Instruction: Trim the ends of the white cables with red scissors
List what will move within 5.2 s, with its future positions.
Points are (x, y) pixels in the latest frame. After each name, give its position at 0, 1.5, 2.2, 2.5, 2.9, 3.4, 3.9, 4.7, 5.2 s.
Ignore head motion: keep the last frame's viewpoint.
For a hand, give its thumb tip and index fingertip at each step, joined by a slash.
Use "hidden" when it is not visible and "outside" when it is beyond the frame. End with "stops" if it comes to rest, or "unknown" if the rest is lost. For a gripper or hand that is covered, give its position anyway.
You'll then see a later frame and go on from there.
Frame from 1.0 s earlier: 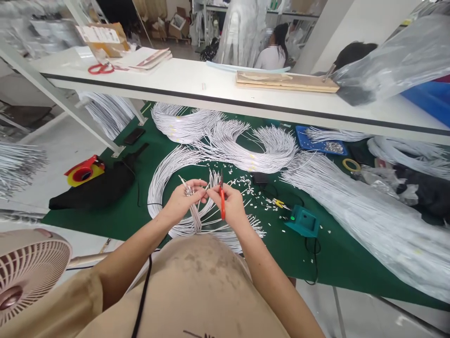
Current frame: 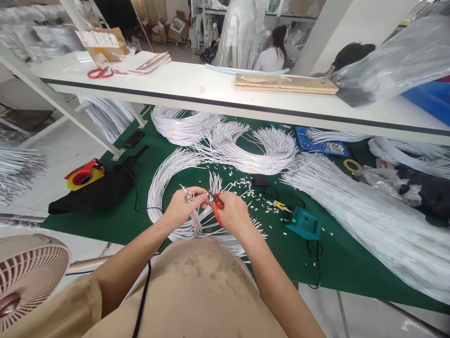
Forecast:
red-handled scissors: (216, 205) (225, 200) (219, 204) (218, 204) (223, 199) (224, 196) (299, 218) (285, 245) (264, 207)
small bunch of white cables: (195, 214) (198, 217) (196, 217) (195, 216) (196, 215) (198, 215) (209, 215) (227, 216) (230, 205)
left hand: (207, 195)/(207, 196) (212, 198)/(210, 183) (210, 197)/(210, 195) (209, 196)/(208, 195) (209, 196)/(209, 194) (210, 200)/(210, 188) (218, 203)/(216, 199) (241, 216)/(237, 212) (242, 208)/(237, 209)
right hand: (213, 202)/(219, 208) (215, 192)/(211, 197) (221, 203)/(223, 204) (220, 203)/(223, 205) (213, 194)/(211, 196) (218, 187)/(215, 187) (292, 206)/(287, 214) (279, 234)/(273, 239) (259, 198)/(255, 204)

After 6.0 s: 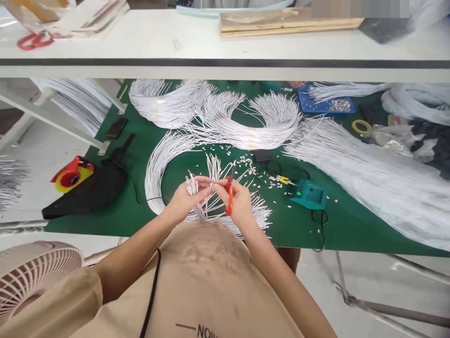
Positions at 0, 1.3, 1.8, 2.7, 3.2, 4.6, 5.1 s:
red-handled scissors: (229, 192) (213, 200) (224, 196) (227, 190) (228, 188) (210, 195) (210, 194)
small bunch of white cables: (198, 202) (190, 207) (188, 209) (191, 210) (193, 206) (183, 209) (183, 210)
left hand: (213, 188)/(212, 183) (200, 192)/(203, 191) (201, 195)/(203, 190) (203, 192)/(206, 195) (204, 193)/(207, 190) (194, 188)/(196, 185) (193, 188)/(195, 184)
right hand: (217, 186)/(215, 186) (212, 199)/(216, 201) (211, 192)/(210, 195) (216, 181)/(213, 179) (221, 179)/(216, 170) (203, 192)/(209, 194) (211, 193)/(216, 196)

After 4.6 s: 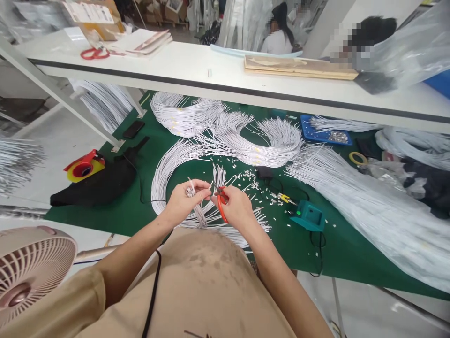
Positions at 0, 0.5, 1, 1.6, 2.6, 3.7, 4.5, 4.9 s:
red-handled scissors: (220, 200) (220, 199) (233, 193) (231, 194) (221, 189) (217, 196) (228, 193) (230, 191)
right hand: (215, 196)/(219, 199) (222, 198)/(225, 202) (218, 187)/(215, 189) (217, 187)/(212, 186) (212, 182)/(210, 185) (217, 195)/(220, 198) (215, 188)/(215, 190) (215, 185)/(212, 185)

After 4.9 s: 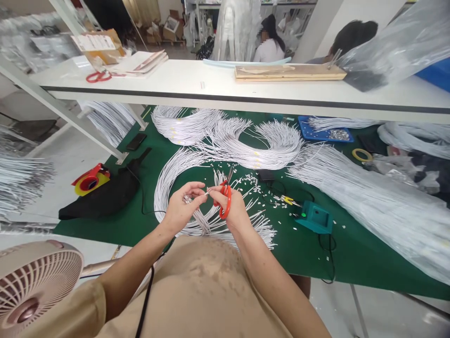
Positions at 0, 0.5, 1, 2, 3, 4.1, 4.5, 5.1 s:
red-handled scissors: (226, 195) (229, 194) (219, 196) (216, 200) (218, 200) (224, 198) (225, 197) (223, 201)
left hand: (206, 195)/(205, 187) (204, 194)/(206, 183) (207, 203)/(209, 192) (201, 203)/(204, 193) (206, 197)/(206, 193) (207, 198)/(208, 199) stops
right hand: (211, 190)/(208, 190) (215, 187)/(213, 186) (215, 188)/(211, 185) (208, 197)/(207, 201) (210, 196)/(213, 199) (212, 193)/(210, 194) (211, 193)/(207, 192) (213, 196)/(210, 195)

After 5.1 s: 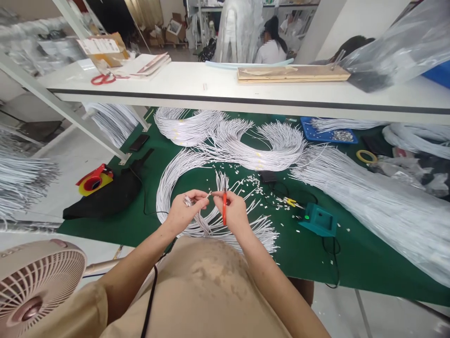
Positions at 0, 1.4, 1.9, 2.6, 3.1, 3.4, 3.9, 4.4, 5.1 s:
red-handled scissors: (225, 203) (227, 199) (226, 199) (233, 196) (219, 195) (205, 205) (215, 208) (228, 195) (218, 204)
left hand: (208, 200)/(208, 197) (209, 199)/(207, 190) (210, 199)/(208, 190) (211, 204)/(212, 189) (212, 211)/(214, 196) (210, 212)/(210, 194) (206, 205)/(208, 195) (210, 199)/(210, 191) (212, 200)/(211, 196)
right hand: (215, 198)/(212, 196) (213, 194)/(210, 192) (212, 194)/(209, 193) (225, 187)/(221, 186) (220, 194)/(215, 183) (204, 205)/(205, 208) (213, 205)/(211, 208) (217, 190)/(214, 193) (215, 204)/(218, 204)

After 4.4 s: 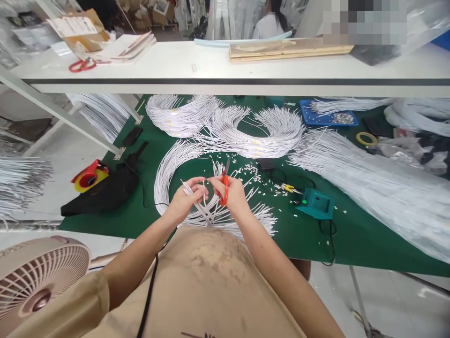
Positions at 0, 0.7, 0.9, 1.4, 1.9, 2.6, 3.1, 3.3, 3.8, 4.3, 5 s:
red-handled scissors: (225, 184) (216, 194) (216, 193) (216, 196) (217, 194) (223, 186) (225, 186) (221, 189) (220, 190) (225, 187) (224, 186)
left hand: (206, 188)/(207, 181) (208, 189)/(207, 185) (207, 189)/(207, 186) (206, 188)/(207, 188) (208, 190)/(208, 188) (207, 189)/(209, 190) (207, 190)/(207, 189) (208, 189)/(206, 189) (209, 190)/(207, 190) (208, 194)/(210, 185) (208, 193)/(207, 182)
right hand: (213, 179)/(210, 183) (213, 194)/(216, 193) (213, 193)/(218, 196) (215, 194)/(218, 195) (217, 194)/(220, 197) (210, 183)/(208, 182) (211, 179)/(208, 182) (210, 185)/(207, 183) (208, 185)/(207, 185) (221, 180)/(220, 184) (211, 181)/(207, 182)

